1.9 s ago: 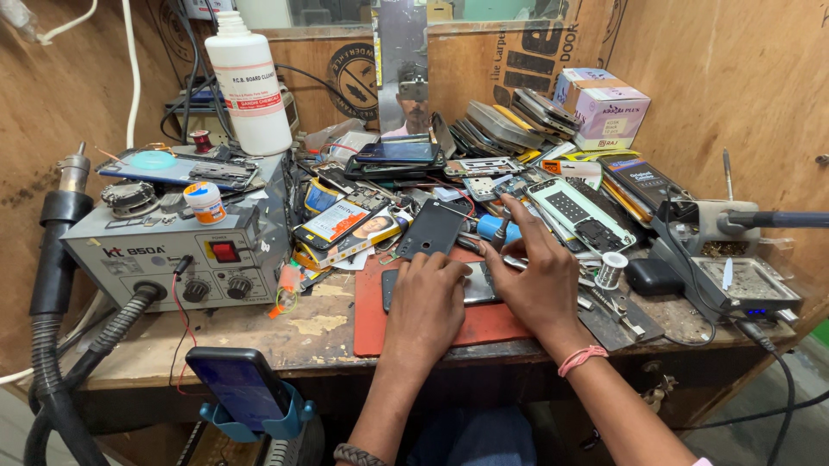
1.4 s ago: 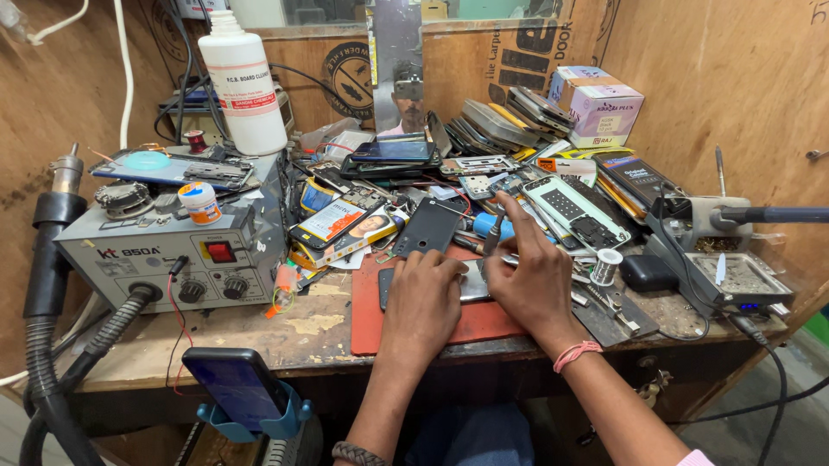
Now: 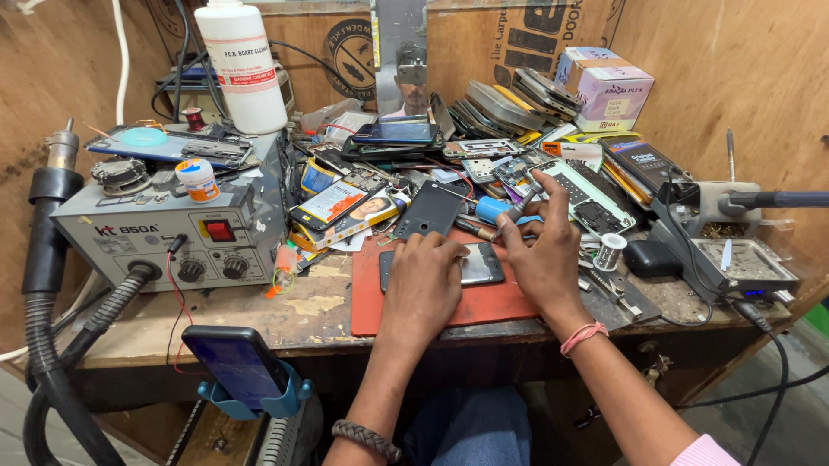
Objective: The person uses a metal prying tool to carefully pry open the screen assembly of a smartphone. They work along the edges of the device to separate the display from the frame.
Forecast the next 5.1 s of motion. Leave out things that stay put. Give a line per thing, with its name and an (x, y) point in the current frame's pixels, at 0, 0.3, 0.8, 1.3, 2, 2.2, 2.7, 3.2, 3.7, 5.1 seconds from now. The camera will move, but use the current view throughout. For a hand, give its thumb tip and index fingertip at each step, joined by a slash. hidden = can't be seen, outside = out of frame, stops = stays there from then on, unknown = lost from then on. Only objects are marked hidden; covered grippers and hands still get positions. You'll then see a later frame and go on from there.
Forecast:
left hand: (454, 261)/(461, 254) (454, 261)/(462, 254) (455, 259)/(462, 253) (454, 259)/(462, 253) (455, 260)/(463, 255) (456, 260)/(463, 255) (463, 258)/(460, 255) (340, 269)/(340, 266) (350, 222)/(354, 234) (487, 291)/(463, 257)
right hand: (500, 220)/(535, 172) (501, 225)/(529, 182) (502, 225)/(529, 184) (508, 219)/(532, 184) (507, 222)/(530, 181) (509, 220)/(534, 180) (496, 222)/(519, 177) (504, 217)/(528, 176) (507, 217)/(535, 172) (494, 224)/(516, 170)

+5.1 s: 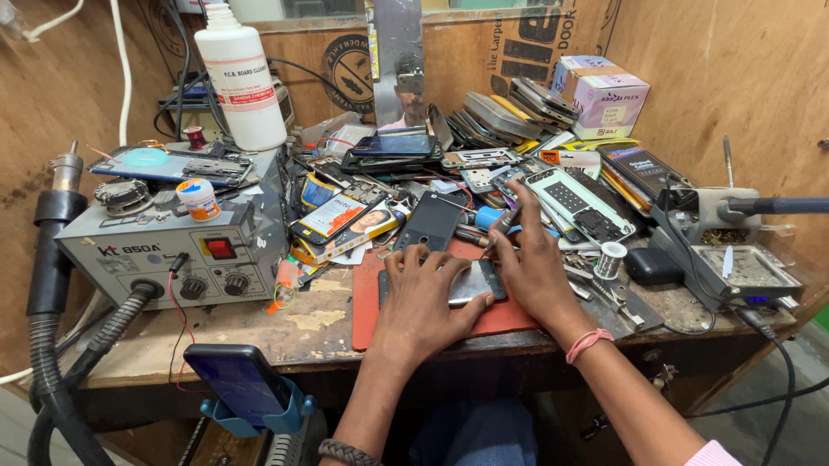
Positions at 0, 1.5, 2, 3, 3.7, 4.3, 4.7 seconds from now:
thin metal screwdriver-like tool: (503, 224) (484, 219) (482, 222) (488, 224) stops
right hand: (494, 235)/(515, 181) (470, 233)/(477, 185) (474, 232)/(478, 181) (469, 237)/(491, 190) (479, 229)/(491, 186) (469, 236)/(483, 187) (476, 232)/(487, 182)

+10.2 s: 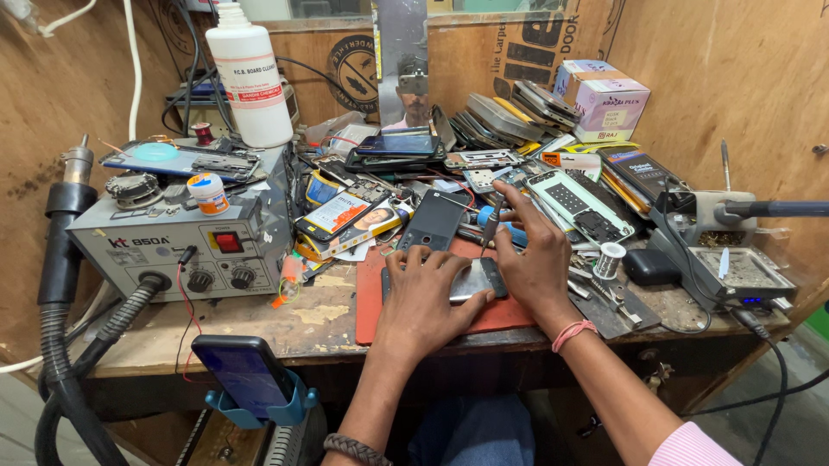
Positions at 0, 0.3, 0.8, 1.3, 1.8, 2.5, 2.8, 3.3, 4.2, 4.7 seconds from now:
left hand: (489, 299)/(464, 266) (489, 299)/(464, 267) (489, 299)/(464, 266) (487, 299)/(464, 266) (490, 299)/(465, 266) (455, 274)/(426, 254) (443, 266)/(435, 260) (446, 270)/(427, 254) (455, 274)/(443, 267) (446, 269)/(443, 267)

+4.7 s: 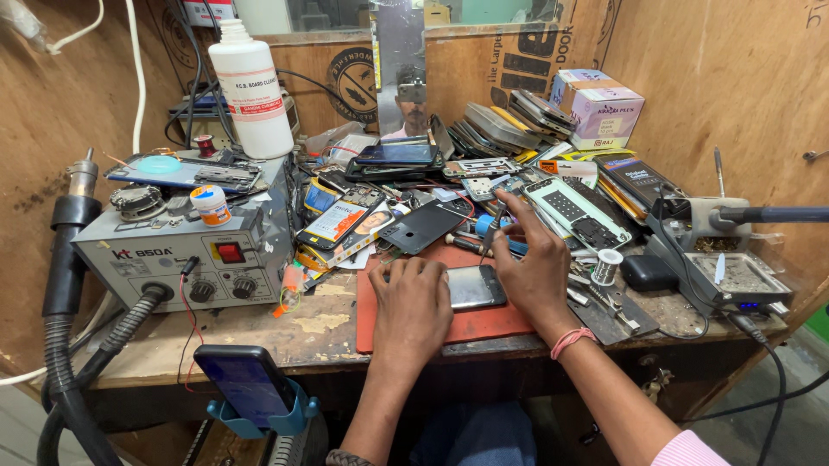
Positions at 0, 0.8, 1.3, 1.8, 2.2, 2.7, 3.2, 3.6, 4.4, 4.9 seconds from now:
thin metal screwdriver-like tool: (491, 230) (494, 229) (496, 229) (496, 227) (497, 228) (492, 229) (493, 231) (479, 239) (504, 228) (516, 227)
left hand: (443, 277)/(441, 275) (442, 280)/(441, 275) (440, 282)/(440, 273) (440, 280)/(440, 272) (442, 279)/(439, 274) (443, 280)/(439, 275) (441, 279)/(439, 276) (450, 278)/(447, 268) (343, 308)/(336, 305) (453, 281)/(443, 262)
right hand: (496, 231)/(498, 188) (490, 235)/(499, 194) (489, 238)/(504, 191) (490, 236)/(503, 192) (499, 236)/(505, 191) (480, 240)/(499, 194) (488, 235)/(507, 192) (478, 243)/(490, 198) (504, 227)/(527, 190) (512, 226)/(541, 180)

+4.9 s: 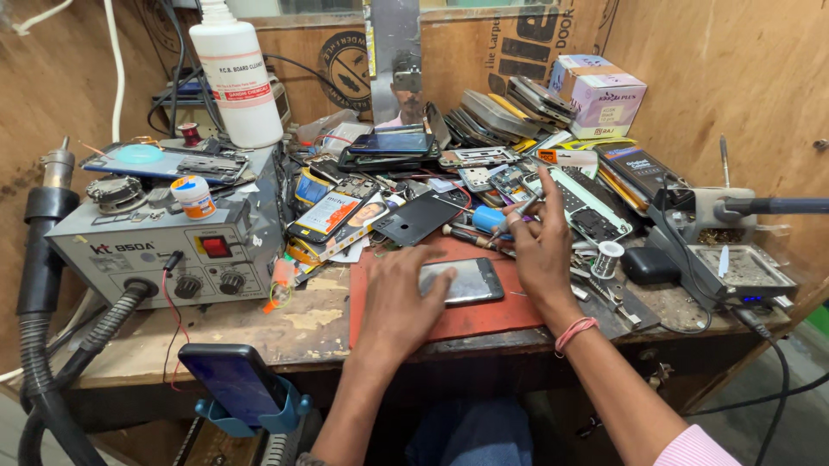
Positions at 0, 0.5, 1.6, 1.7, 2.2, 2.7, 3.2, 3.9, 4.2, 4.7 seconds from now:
thin metal screwdriver-like tool: (516, 216) (511, 219) (496, 220) stops
left hand: (450, 271)/(440, 252) (474, 288)/(450, 258) stops
right hand: (512, 215)/(542, 167) (500, 217)/(521, 175) (478, 228)/(492, 186) (473, 230)/(485, 187) (481, 221)/(488, 178) (485, 220)/(493, 180) (489, 224)/(497, 178) (502, 225)/(507, 175) (510, 221)/(506, 172) (491, 225)/(504, 176)

